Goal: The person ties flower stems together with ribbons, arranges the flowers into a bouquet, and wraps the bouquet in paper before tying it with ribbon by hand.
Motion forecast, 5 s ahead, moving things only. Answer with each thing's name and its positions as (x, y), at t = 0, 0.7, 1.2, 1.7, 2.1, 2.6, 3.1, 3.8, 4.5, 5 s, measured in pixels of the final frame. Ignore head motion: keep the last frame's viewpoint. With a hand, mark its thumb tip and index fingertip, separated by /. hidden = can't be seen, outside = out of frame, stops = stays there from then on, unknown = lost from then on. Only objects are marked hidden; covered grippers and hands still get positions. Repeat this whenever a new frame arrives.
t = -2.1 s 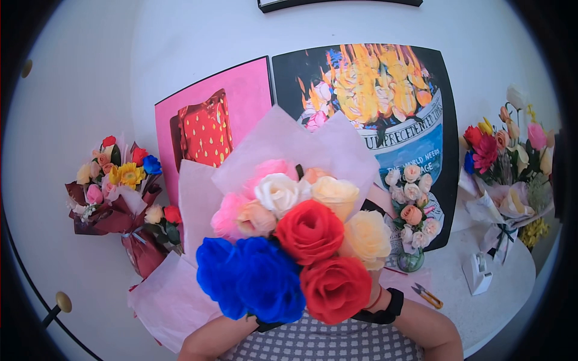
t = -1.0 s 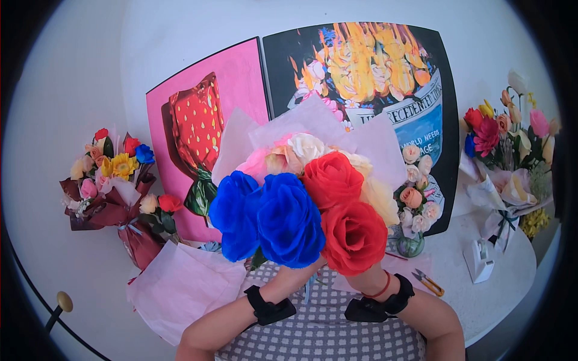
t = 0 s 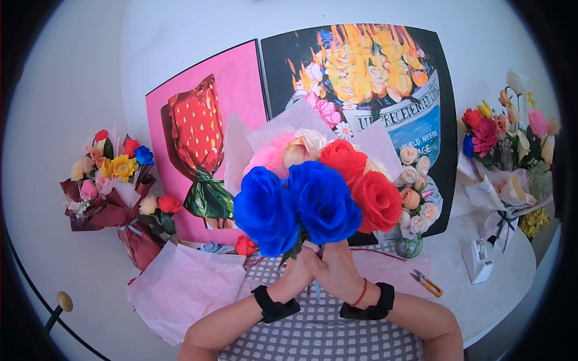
bunch of multicolored roses: (314, 191) (311, 212) (296, 241) (292, 257) (299, 254) (302, 249) (293, 220) (302, 230) (307, 231) (296, 196)
folded pale pink wrapping paper: (307, 128) (297, 135) (285, 147) (279, 153) (300, 152) (302, 145) (299, 131) (306, 130) (314, 133) (297, 109)
left hand: (325, 254)/(321, 247) (311, 259)/(310, 238) (304, 253)/(301, 230) (305, 256)/(303, 229) (307, 257)/(305, 226) (305, 259)/(304, 226) (307, 278)/(306, 240) (297, 298)/(304, 272) (308, 275)/(317, 257) (310, 264)/(320, 252)
right hand: (305, 251)/(313, 229) (306, 263)/(302, 245) (309, 283)/(298, 264) (346, 242)/(335, 223) (354, 213)/(344, 200) (353, 228)/(340, 215) (332, 232)/(321, 222) (349, 245)/(326, 233) (366, 215)/(352, 193) (312, 263)/(302, 244)

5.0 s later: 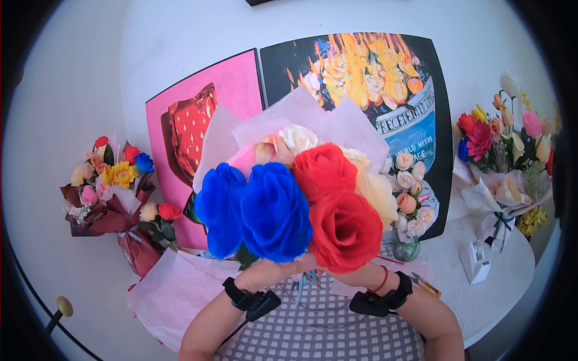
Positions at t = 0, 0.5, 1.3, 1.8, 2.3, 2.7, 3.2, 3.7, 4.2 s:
bunch of multicolored roses: (296, 203) (298, 209) (293, 236) (304, 243) (304, 236) (300, 213) (308, 184) (319, 175) (313, 207)
folded pale pink wrapping paper: (296, 119) (301, 122) (306, 131) (315, 139) (314, 137) (305, 126) (310, 118) (324, 125) (319, 125)
left hand: (310, 268)/(320, 256) (295, 261)/(305, 247) (270, 283)/(280, 262) (276, 276)/(285, 258) (292, 271)/(299, 253) (297, 264)/(303, 248) (320, 263)/(326, 252) (316, 254)/(309, 227) (307, 261)/(314, 258)
right hand: (313, 267)/(303, 249) (313, 271)/(307, 246) (338, 234)/(318, 237) (358, 214)/(331, 208) (365, 235)/(347, 227) (312, 276)/(302, 253) (311, 250)/(304, 227) (313, 241)/(308, 224) (313, 273)/(307, 250)

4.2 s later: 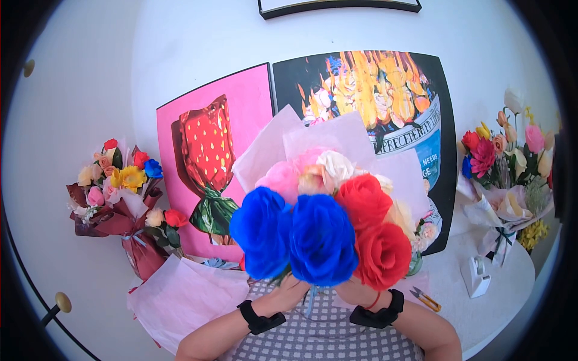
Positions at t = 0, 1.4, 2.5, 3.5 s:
bunch of multicolored roses: (321, 221) (332, 235) (284, 239) (313, 237)
folded pale pink wrapping paper: (330, 143) (340, 161) (334, 161) (344, 160)
left hand: (313, 273)/(319, 270) (314, 289)/(315, 288) (294, 279)/(299, 271) (323, 284)/(324, 268)
right hand: (318, 285)/(314, 263) (322, 289)/(325, 261) (344, 262)/(338, 242) (341, 274)/(333, 256)

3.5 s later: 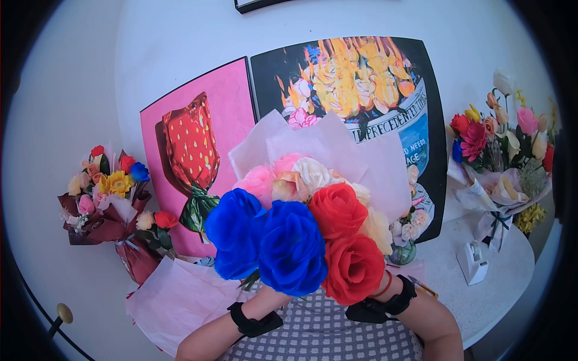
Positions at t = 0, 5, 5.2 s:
bunch of multicolored roses: (298, 230) (297, 305) (298, 301)
folded pale pink wrapping paper: (325, 149) (304, 215) (308, 212)
left hand: (313, 277)/(313, 262) (273, 290)/(271, 268) (283, 282)/(276, 261)
right hand: (327, 268)/(318, 249) (342, 265)/(344, 257) (343, 262)/(347, 256)

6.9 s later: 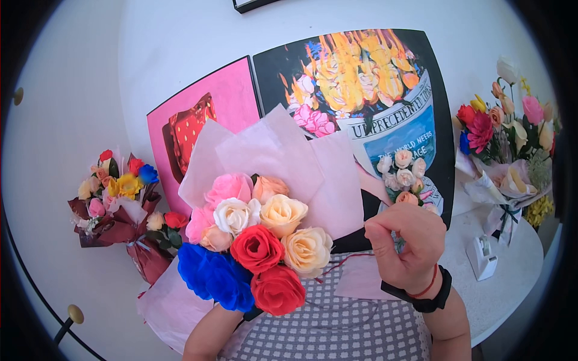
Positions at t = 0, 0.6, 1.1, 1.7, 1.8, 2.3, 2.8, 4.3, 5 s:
bunch of multicolored roses: (253, 244) (241, 216) (275, 218) (294, 248) (293, 249) (311, 218) (329, 193) (306, 168) (288, 183)
folded pale pink wrapping paper: (280, 161) (254, 139) (273, 133) (288, 151) (287, 151) (287, 143) (270, 148) (230, 175) (225, 167)
left hand: (281, 250)/(281, 232) (287, 246)/(287, 230) (301, 255)/(303, 240) (282, 278)/(287, 265) (284, 283)/(289, 271) (295, 268)/(301, 257) (286, 240)/(305, 239) (281, 239)/(293, 237) (302, 249)/(309, 241)
right hand: (367, 226)/(374, 227) (348, 229)/(356, 235) (303, 263)/(307, 248) (300, 273)/(299, 250) (302, 272)/(300, 250) (301, 268)/(297, 247) (303, 254)/(305, 236) (319, 236)/(339, 197) (308, 249)/(324, 215)

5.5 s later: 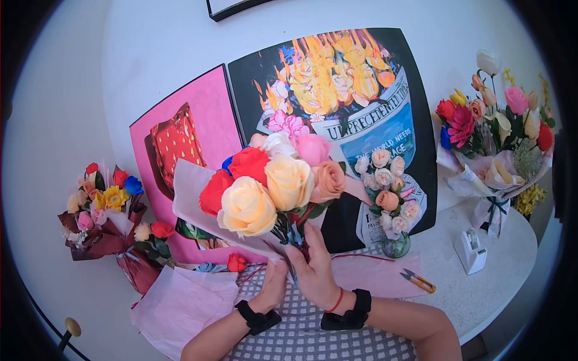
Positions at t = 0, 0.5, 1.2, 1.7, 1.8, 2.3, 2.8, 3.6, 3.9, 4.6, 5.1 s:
bunch of multicolored roses: (271, 185) (253, 207) (261, 232) (265, 238) (282, 246) (332, 250) (289, 247) (255, 235) (235, 219) (258, 234) (296, 252)
folded pale pink wrapping paper: (194, 188) (185, 206) (224, 162) (245, 161) (250, 165) (275, 186) (248, 170) (260, 157) (228, 154) (211, 177) (214, 198)
left hand: (277, 258)/(287, 244) (296, 267)/(298, 259) (270, 275)/(272, 269) (271, 278)/(272, 269) (275, 283)/(276, 274) (279, 278)/(278, 268) (273, 282)/(274, 272) (286, 281)/(295, 279) (278, 266)/(287, 268) (280, 283)/(290, 278) (272, 282)/(285, 276)
right hand: (290, 247)/(299, 222) (282, 257)/(291, 232) (313, 238)/(294, 229) (295, 275)/(297, 257) (301, 279)/(303, 263) (315, 274)/(312, 272) (315, 283)/(309, 283) (312, 224)/(312, 202) (286, 250)/(297, 219) (270, 280)/(272, 251) (266, 280)/(259, 261)

